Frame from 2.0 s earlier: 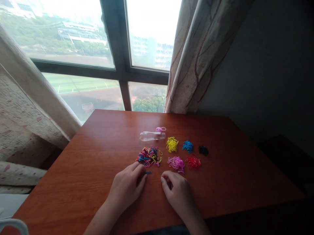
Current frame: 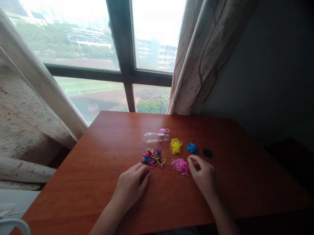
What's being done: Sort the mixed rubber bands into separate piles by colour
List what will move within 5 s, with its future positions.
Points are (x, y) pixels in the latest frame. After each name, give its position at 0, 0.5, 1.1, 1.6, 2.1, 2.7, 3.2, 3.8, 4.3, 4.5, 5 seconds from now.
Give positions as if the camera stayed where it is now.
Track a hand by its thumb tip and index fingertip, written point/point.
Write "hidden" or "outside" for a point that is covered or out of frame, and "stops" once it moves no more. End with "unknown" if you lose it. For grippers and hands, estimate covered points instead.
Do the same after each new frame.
pink rubber band: hidden hidden (152, 164) (152, 167) (156, 170) (158, 173) (180, 164) hidden hidden hidden hidden
left hand: (147, 173)/(148, 176) (152, 168)/(151, 169) (150, 168)/(151, 168) (148, 170)/(150, 171) (151, 174)/(155, 174) (153, 174)/(156, 176) (177, 169)/(179, 170) (164, 164)/(167, 164) (147, 168)/(149, 168) (148, 165)/(150, 163) (150, 164)/(150, 165)
right hand: (190, 160)/(188, 160) (173, 178)/(169, 180) (173, 179)/(169, 179) (173, 179)/(169, 180) (173, 179)/(169, 180) (172, 181)/(168, 182) (173, 186)/(170, 191) (172, 185)/(167, 187) stops

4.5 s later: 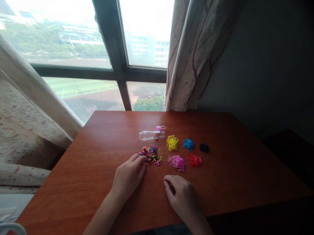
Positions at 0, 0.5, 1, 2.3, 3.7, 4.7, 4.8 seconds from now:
red rubber band: hidden hidden (150, 164) (169, 170) hidden hidden hidden
left hand: (144, 163)/(147, 162) (146, 162)/(147, 163) (146, 168)/(148, 168) (150, 174)/(152, 173) (147, 172)/(150, 172) (163, 159)/(165, 154) (164, 158)/(164, 156)
right hand: (168, 182)/(163, 183) (169, 181)/(163, 183) (168, 182)/(163, 183) (175, 172)/(171, 173) (169, 174)/(166, 176) (167, 178)/(163, 179) (167, 178)/(163, 179)

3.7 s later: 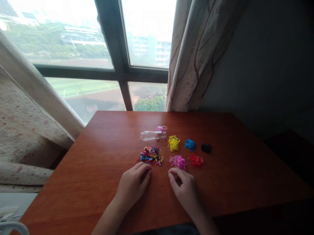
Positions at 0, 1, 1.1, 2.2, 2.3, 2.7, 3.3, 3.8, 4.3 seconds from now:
yellow rubber band: hidden hidden hidden (160, 158) (160, 158) (160, 158) (169, 145) (177, 139) hidden
left hand: (149, 172)/(152, 172) (165, 159)/(167, 154) (166, 158)/(166, 156) (151, 165)/(154, 160) (153, 162)/(155, 159) (158, 157)/(158, 159) (167, 147)/(168, 150) (174, 143)/(176, 142) (155, 165)/(159, 165)

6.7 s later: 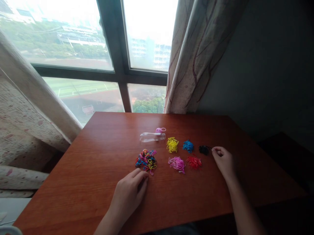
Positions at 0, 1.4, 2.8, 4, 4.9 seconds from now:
pink rubber band: (152, 173) (152, 173) (168, 167) hidden hidden
left hand: (146, 179)/(149, 180) (150, 178)/(148, 180) (163, 168)/(165, 169) (145, 178)/(148, 177) (146, 178)/(149, 178)
right hand: (213, 150)/(212, 151) (165, 178)/(161, 180) (168, 181)/(165, 186) (166, 180)/(162, 183) (159, 171)/(156, 172)

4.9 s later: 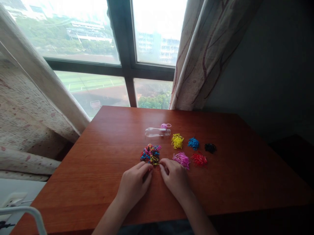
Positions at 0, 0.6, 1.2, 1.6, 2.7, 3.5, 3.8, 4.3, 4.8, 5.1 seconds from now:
yellow rubber band: (157, 164) (157, 163) (178, 144) hidden hidden hidden hidden hidden hidden hidden
red rubber band: hidden hidden (155, 170) (155, 170) (155, 169) (163, 171) (190, 166) (202, 161) hidden hidden
left hand: (150, 171)/(153, 172) (150, 171)/(153, 171) (150, 171)/(153, 172) (150, 171)/(153, 172) (150, 171)/(153, 171) (149, 171)/(152, 170) (150, 171)/(152, 172) (150, 171)/(152, 173) (149, 170)/(152, 169) (146, 168)/(148, 168)
right hand: (163, 166)/(160, 166) (162, 165)/(160, 166) (180, 145)/(178, 145) (179, 147)/(177, 147) (159, 171)/(159, 171) (165, 173)/(163, 178) (191, 169)/(188, 169) (204, 161)/(203, 162) (176, 170)/(173, 172) (170, 175)/(168, 178)

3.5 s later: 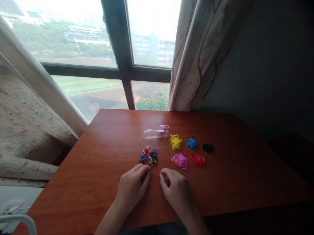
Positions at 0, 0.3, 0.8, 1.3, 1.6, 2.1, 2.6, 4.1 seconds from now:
red rubber band: (161, 173) (188, 167) (200, 161) hidden hidden hidden hidden hidden
left hand: (148, 173)/(150, 172) (149, 173)/(151, 174) (149, 173)/(151, 175) (148, 172)/(151, 171) (145, 170)/(146, 170) (148, 171)/(149, 169) (148, 172)/(150, 160) (153, 164)/(154, 162)
right hand: (163, 175)/(161, 180) (189, 170)/(187, 170) (202, 162)/(202, 163) (174, 171)/(171, 174) (169, 176)/(167, 179) stops

